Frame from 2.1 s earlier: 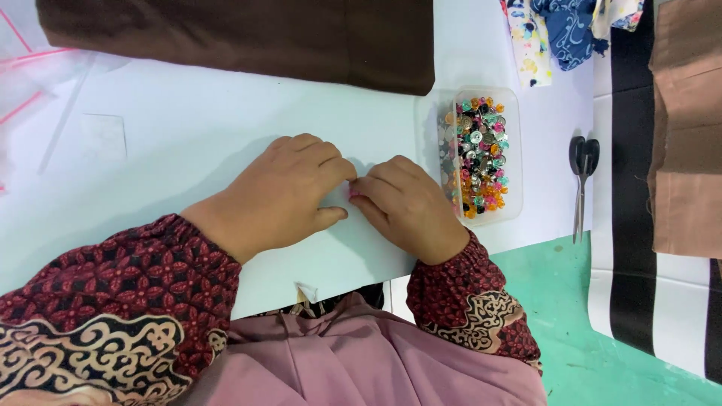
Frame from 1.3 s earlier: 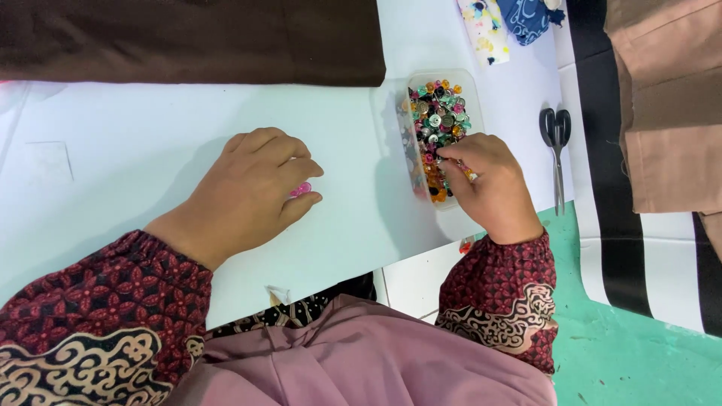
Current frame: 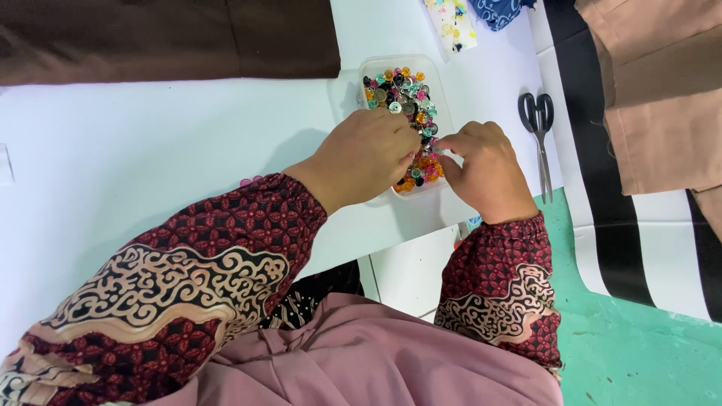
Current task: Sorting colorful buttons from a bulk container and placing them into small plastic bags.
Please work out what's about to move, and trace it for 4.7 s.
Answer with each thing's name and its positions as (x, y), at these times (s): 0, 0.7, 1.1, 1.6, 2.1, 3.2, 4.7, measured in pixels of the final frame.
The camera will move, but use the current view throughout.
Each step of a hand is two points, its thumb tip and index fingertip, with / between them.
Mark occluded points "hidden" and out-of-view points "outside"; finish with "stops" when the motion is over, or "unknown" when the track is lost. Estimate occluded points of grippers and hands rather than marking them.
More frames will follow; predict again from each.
pink button: (372, 153) (235, 157) (215, 182) (224, 184) (208, 180) hidden hidden
pink button: (435, 147) (336, 168) (239, 166) (229, 172) stops
left hand: (414, 157)/(409, 150) (230, 162)/(240, 154) (210, 180)/(210, 180) (212, 189)/(218, 183) (204, 180)/(207, 175) (405, 162)/(404, 162) (392, 142)/(384, 135)
right hand: (445, 154)/(440, 145) (344, 167)/(336, 159) (248, 170)/(246, 166) (256, 182)/(225, 157) (287, 171)/(267, 158) (420, 158)/(416, 151) (407, 144)/(402, 129)

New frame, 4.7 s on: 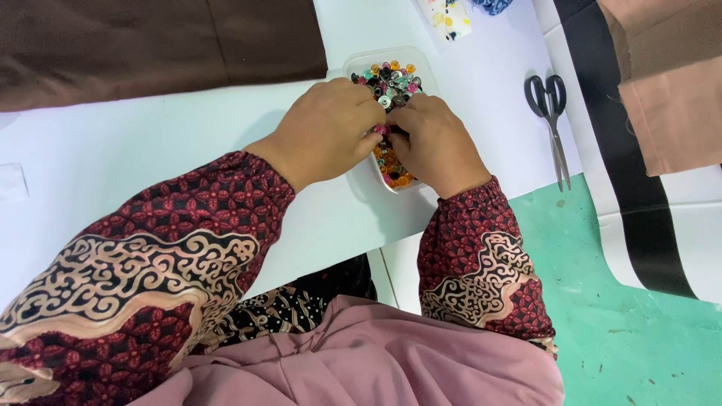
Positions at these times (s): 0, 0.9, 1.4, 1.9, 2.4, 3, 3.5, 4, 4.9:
pink button: (380, 130) (189, 156) (197, 178) (195, 182) (199, 192) (204, 197) stops
pink button: hidden (193, 149) (209, 158) (200, 161) (208, 180) (217, 182) stops
left hand: (378, 134)/(370, 128) (186, 166)/(183, 159) (193, 180)/(185, 174) (186, 183)/(190, 167) (197, 193)/(194, 188) (198, 210)/(193, 184) (197, 208)/(194, 185) (197, 210)/(198, 187) (197, 212)/(200, 184)
right hand: (396, 136)/(390, 120) (211, 151)/(203, 147) (221, 160)/(223, 158) (222, 149)/(196, 148) (213, 162)/(197, 165) (221, 169)/(204, 166) (226, 184)/(209, 178) (225, 163)/(202, 171) (224, 159)/(202, 167)

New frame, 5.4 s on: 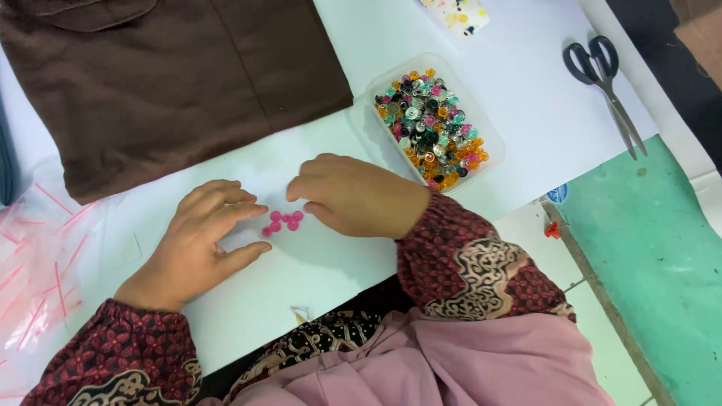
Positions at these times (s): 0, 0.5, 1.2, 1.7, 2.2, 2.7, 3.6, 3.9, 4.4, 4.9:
pink button: hidden hidden hidden (456, 151) (277, 191) (245, 220) (255, 230) (255, 236) stops
left hand: (267, 248)/(265, 212) (359, 209)/(367, 183) (394, 186)/(405, 157) (392, 182)/(400, 161) (272, 193)/(279, 188) (233, 210)/(237, 215) (243, 235)/(253, 226) (248, 240)/(253, 232) (246, 242)/(252, 230) (253, 240)/(254, 232)
right hand: (310, 204)/(297, 201) (482, 148)/(475, 147) (466, 156)/(475, 154) (463, 147)/(453, 143) (292, 183)/(282, 186) (251, 212)/(244, 218) (272, 200)/(251, 212) stops

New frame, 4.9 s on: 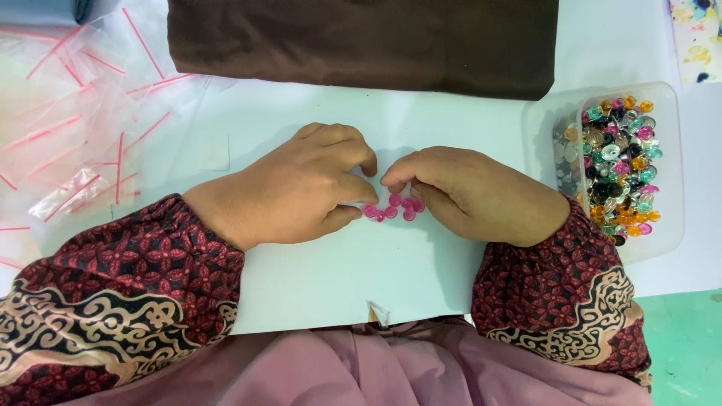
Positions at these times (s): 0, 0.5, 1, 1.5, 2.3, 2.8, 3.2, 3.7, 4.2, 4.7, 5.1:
left hand: (364, 213)/(370, 204) (365, 211)/(370, 205) (364, 212)/(371, 203) (362, 211)/(372, 202) (361, 209)/(373, 197) (361, 209)/(376, 193) (358, 209)/(391, 183) (387, 222)/(407, 176) (416, 219)/(440, 187) (413, 184)/(445, 184) (429, 207)/(458, 205)
right hand: (421, 185)/(386, 190) (421, 186)/(385, 191) (421, 187)/(385, 192) (422, 187)/(384, 191) (424, 188)/(382, 188) (421, 186)/(383, 188) (422, 185)/(386, 186) (442, 200)/(413, 185) outside/(691, 179) (652, 189)/(648, 173) (657, 190)/(644, 182)

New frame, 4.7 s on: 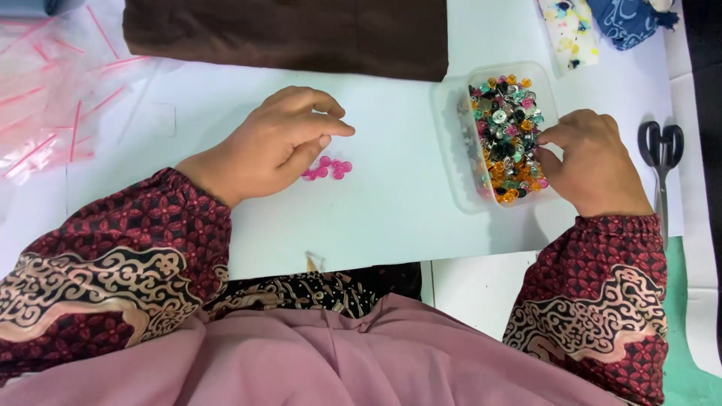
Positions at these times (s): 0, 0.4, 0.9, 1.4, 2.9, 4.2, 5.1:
pink button: hidden hidden hidden (541, 163) (514, 152) (503, 156) (503, 148)
left hand: (323, 135)/(348, 133) (339, 155)/(362, 152) (446, 187)/(457, 181) (538, 166)/(552, 163) (507, 155)/(526, 150) (500, 159)/(515, 151) (500, 153)/(515, 150)
right hand: (542, 152)/(537, 140) (545, 152)/(536, 147) (544, 155)/(536, 144) (540, 160)/(544, 165) (530, 163)/(543, 133) (515, 179)/(522, 180) (526, 166)/(522, 158)

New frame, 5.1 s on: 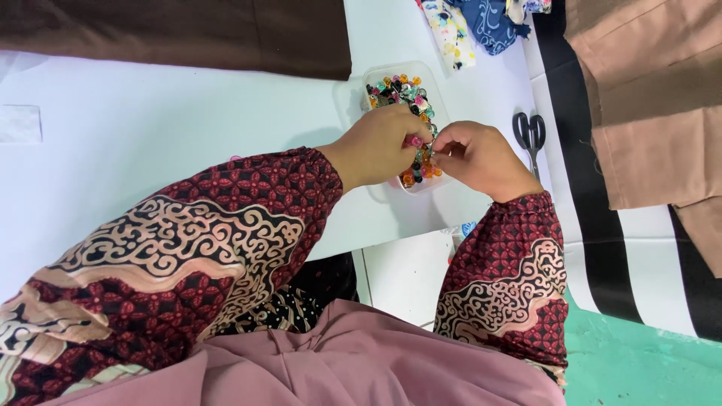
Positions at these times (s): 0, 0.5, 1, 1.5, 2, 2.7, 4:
pink button: (415, 141) (405, 148) (403, 146) (259, 134) (225, 160) (231, 174) hidden
pink button: hidden hidden hidden (332, 157) (236, 138) hidden hidden
left hand: (413, 146)/(425, 142) (401, 152)/(413, 152) (399, 148)/(405, 151) (249, 134)/(267, 136) (214, 159)/(223, 157) (217, 161)/(232, 157) outside
right hand: (436, 155)/(432, 149) (427, 173)/(426, 169) (427, 168)/(428, 162) (340, 159)/(334, 149) (244, 139)/(243, 142) (243, 134)/(228, 147) outside

